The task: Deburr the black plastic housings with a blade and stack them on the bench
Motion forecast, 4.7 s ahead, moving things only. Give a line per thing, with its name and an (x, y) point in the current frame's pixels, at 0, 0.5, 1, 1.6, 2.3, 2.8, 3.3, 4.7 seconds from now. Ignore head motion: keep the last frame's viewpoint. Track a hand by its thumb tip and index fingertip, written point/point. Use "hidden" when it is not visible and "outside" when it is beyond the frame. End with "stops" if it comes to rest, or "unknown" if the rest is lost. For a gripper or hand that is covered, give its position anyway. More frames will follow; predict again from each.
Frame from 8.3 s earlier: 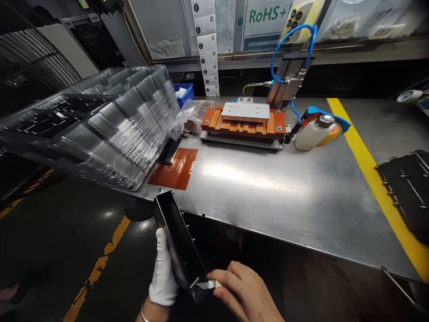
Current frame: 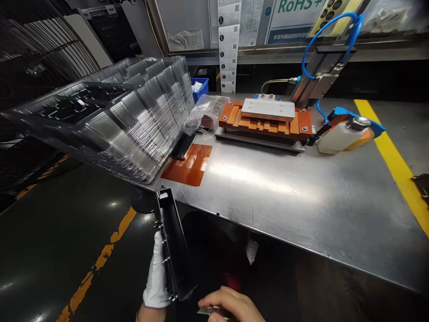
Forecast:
black plastic housing: hidden (176, 247) (191, 261) (211, 280) (211, 277) (212, 277) (195, 264) (175, 263)
metal craft knife: hidden hidden (244, 271) (238, 251) (235, 253) (240, 245) (232, 268) (229, 286)

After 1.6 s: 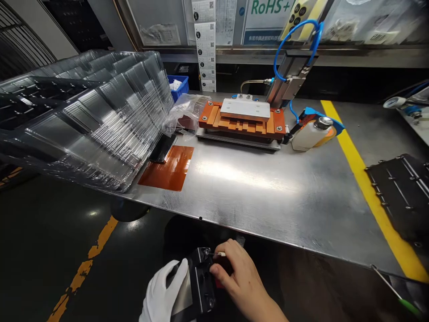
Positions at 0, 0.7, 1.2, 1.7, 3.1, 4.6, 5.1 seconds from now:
black plastic housing: (194, 288) (195, 285) (195, 285) (177, 275) (156, 276) (151, 287) (159, 281)
metal craft knife: (220, 255) (217, 258) (222, 249) (214, 274) (213, 291) (223, 264) (222, 268)
left hand: (181, 292)/(185, 259) (187, 295)/(181, 257) (186, 294)/(183, 257) (175, 279)/(175, 251) (154, 271)/(179, 244) (148, 288)/(185, 259) (146, 296)/(185, 260)
right hand: (210, 264)/(219, 268) (218, 258)/(212, 269) (214, 252)/(211, 250) (210, 276)/(208, 292) (202, 270)/(198, 286) (215, 273)/(209, 259) (213, 276)/(207, 266)

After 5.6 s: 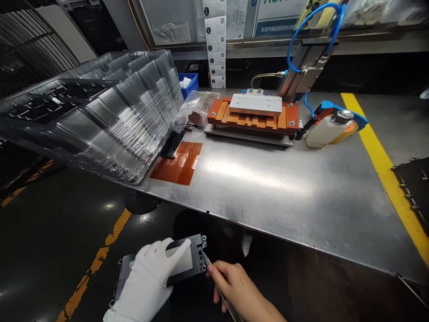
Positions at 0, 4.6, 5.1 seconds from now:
black plastic housing: (163, 267) hidden (173, 253)
metal craft knife: (219, 286) (213, 260) (224, 246)
right hand: (207, 264)/(204, 282) (208, 260)/(212, 269) (227, 247)/(215, 252)

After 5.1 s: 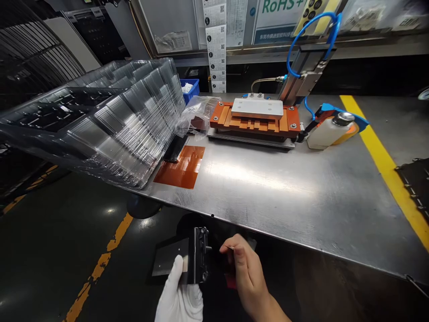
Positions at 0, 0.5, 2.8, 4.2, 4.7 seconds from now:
black plastic housing: (180, 258) (177, 259) (144, 275) (158, 253) (163, 251)
metal craft knife: (231, 250) (220, 265) (216, 250) (245, 244) (246, 248)
right hand: (235, 251)/(222, 256) (201, 295)/(215, 279) (217, 252)/(207, 255) (201, 287)/(221, 264) (202, 295)/(222, 267)

